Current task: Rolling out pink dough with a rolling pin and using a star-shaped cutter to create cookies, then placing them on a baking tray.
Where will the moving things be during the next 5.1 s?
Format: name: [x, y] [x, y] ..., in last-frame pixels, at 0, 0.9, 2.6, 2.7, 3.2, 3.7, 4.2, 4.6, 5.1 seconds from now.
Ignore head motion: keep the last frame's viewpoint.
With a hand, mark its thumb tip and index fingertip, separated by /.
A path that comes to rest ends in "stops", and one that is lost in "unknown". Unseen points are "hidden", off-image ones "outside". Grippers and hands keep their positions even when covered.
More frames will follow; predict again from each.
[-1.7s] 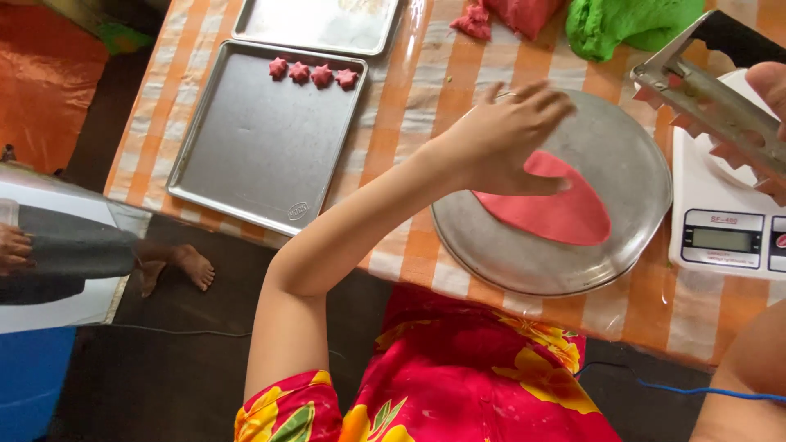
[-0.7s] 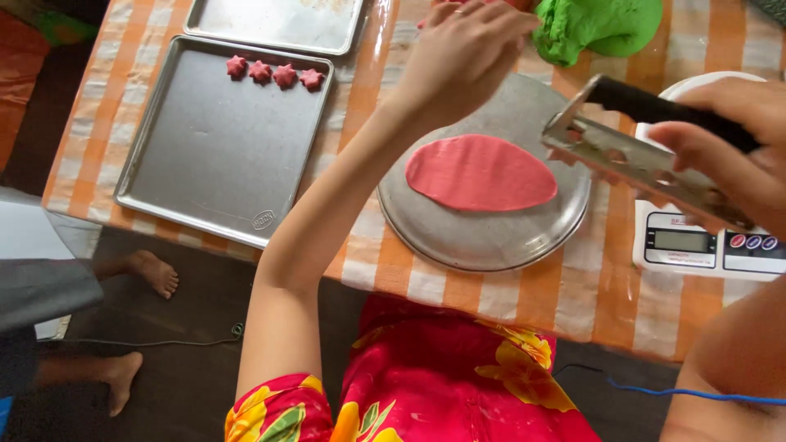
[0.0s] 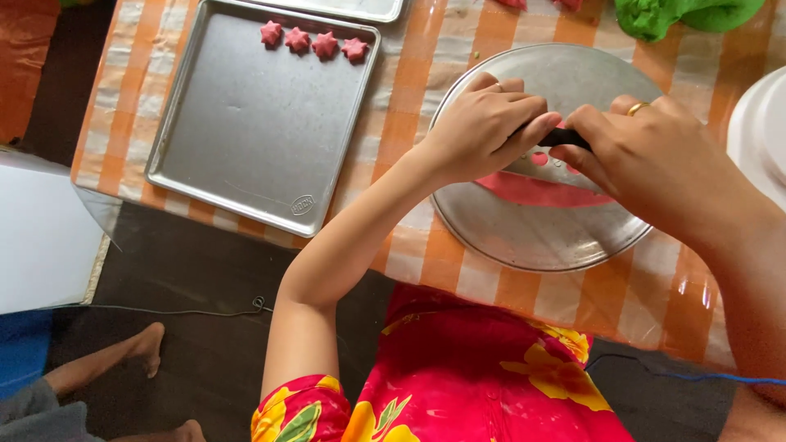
metal star cutter with black handle: [555, 153] [560, 157] [569, 164] [569, 164] [566, 165] [567, 158] [561, 163] [560, 162] [562, 156]
left hand: [551, 120]/[526, 134] [551, 124]/[527, 139] [604, 90]/[584, 89] [590, 90]/[586, 79] [566, 96]/[570, 97] [590, 71]/[605, 27] [572, 95]/[578, 88] [568, 99]/[579, 84] [570, 84]/[576, 87]
right hand: [560, 154]/[593, 137] [571, 163]/[579, 128] unknown

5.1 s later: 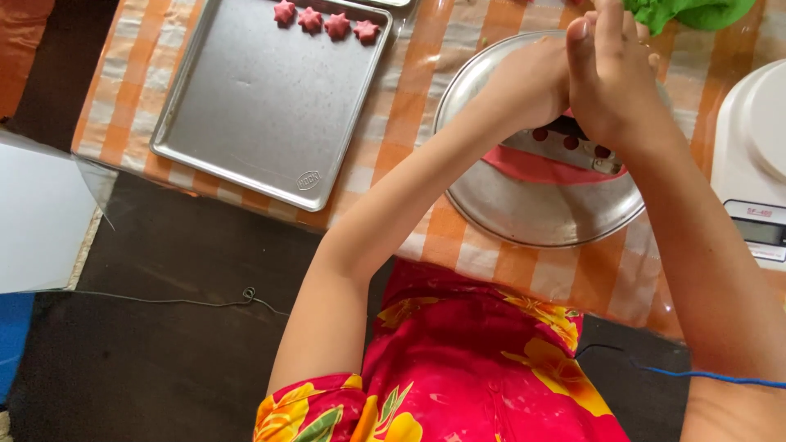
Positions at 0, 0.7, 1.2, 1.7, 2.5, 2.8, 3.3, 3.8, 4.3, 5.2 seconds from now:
left hand: [569, 77]/[575, 80] [584, 59]/[571, 76] [571, 64]/[571, 74] [564, 61]/[566, 71] [560, 67]/[560, 73] [566, 59]/[566, 65] [555, 67]/[560, 72] [563, 54]/[554, 67] stops
right hand: [584, 31]/outside [595, 21]/[583, 18] [582, 28]/[570, 19] [580, 26]/[573, 22] [581, 33]/[566, 49] [584, 34]/[572, 54] [583, 72]/[571, 70] [577, 85]/[576, 87] [571, 97]/[578, 96] [578, 89]/[590, 95]

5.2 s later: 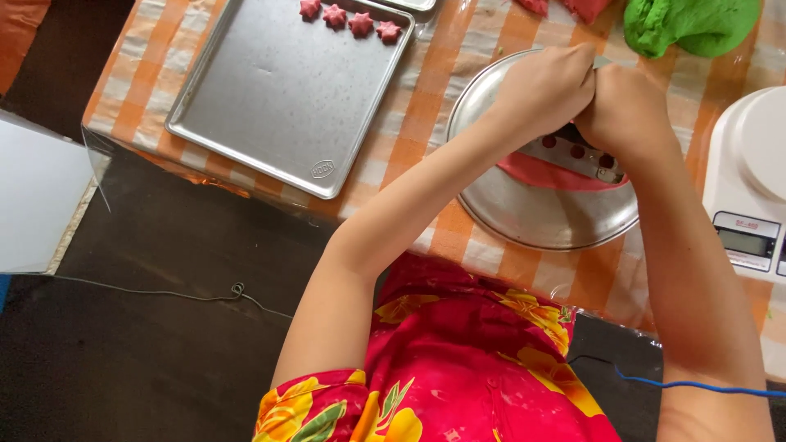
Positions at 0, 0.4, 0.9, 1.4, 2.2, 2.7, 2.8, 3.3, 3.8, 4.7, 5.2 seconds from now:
left hand: [579, 69]/[568, 81] [533, 75]/[544, 74] [501, 125]/[500, 128] [495, 138]/[494, 135] [503, 123]/[500, 120] [488, 121]/[505, 121] [491, 125]/[507, 117] [505, 172]/[530, 124] [512, 187]/[531, 125] [578, 195]/[570, 101] [558, 60]/[583, 61]
right hand: [587, 103]/[598, 111] [577, 84]/[596, 122] [579, 83]/[599, 125] [575, 85]/[598, 128] [568, 85]/[596, 130] [568, 85]/[599, 129] [568, 85]/[598, 129] [569, 85]/[596, 130] [567, 86]/[594, 132] [586, 87]/[587, 77] [580, 98]/[570, 105]

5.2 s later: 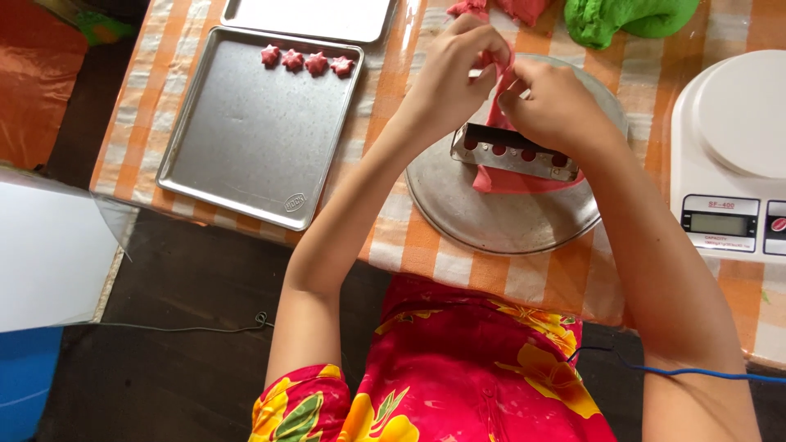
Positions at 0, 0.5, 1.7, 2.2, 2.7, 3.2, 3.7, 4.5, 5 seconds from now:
metal star cutter with black handle: [515, 150] [513, 149] [518, 148] [531, 152] stops
rolled pink dough sheet: [522, 180] [518, 180] [519, 179] [523, 179] [484, 176] [517, 182] [511, 178] [554, 179] [551, 193]
left hand: [483, 64]/[504, 62] [477, 68]/[479, 61] [507, 59]/[505, 37] [533, 92]/[537, 77] [536, 100]/[541, 89] stops
right hand: [513, 97]/[509, 104] [479, 102]/[503, 95] [514, 75]/[512, 73] [644, 97]/[665, 65] [462, 193]/[483, 175] [517, 190]/[519, 186] [475, 181]/[526, 180] [530, 209]/[562, 178] [515, 192]/[559, 226]

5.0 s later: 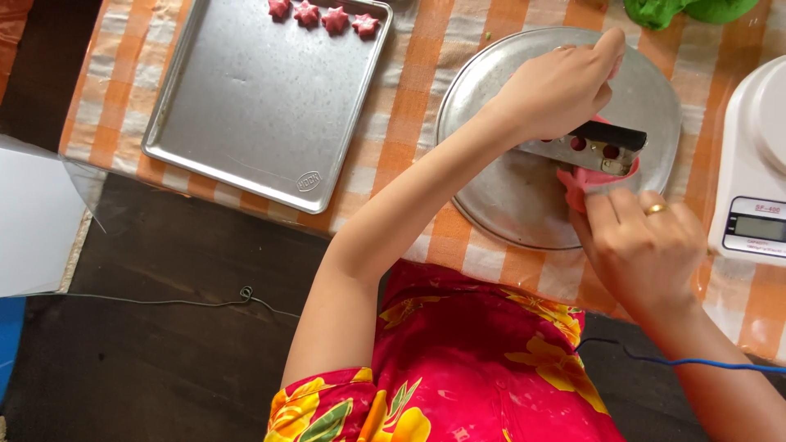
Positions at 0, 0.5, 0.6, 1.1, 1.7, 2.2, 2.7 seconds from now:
rolled pink dough sheet: [589, 184] [696, 205] [721, 194] [670, 166] [671, 42] [666, 3] [618, 69]
left hand: [589, 84]/[599, 73] [591, 83]/[598, 73] [592, 84]/[598, 74] [591, 86]/[597, 75] [577, 66]/[610, 32] [581, 82]/outside [582, 68]/[610, 0]
right hand: [563, 184]/[610, 224] [686, 205]/[710, 211] [729, 181]/[736, 186] [638, 182]/[649, 140] [642, 47]/[646, 35] outside [588, 101]/[588, 105]

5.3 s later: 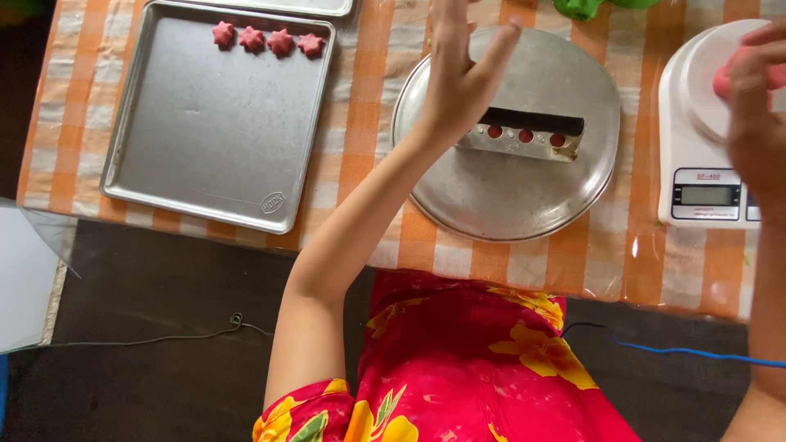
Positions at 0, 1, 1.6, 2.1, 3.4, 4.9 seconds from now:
left hand: [512, 25]/outside [461, 142]/[463, 121] [463, 140]/[461, 124] stops
right hand: [743, 53]/[731, 65] [565, 150]/[562, 120] stops

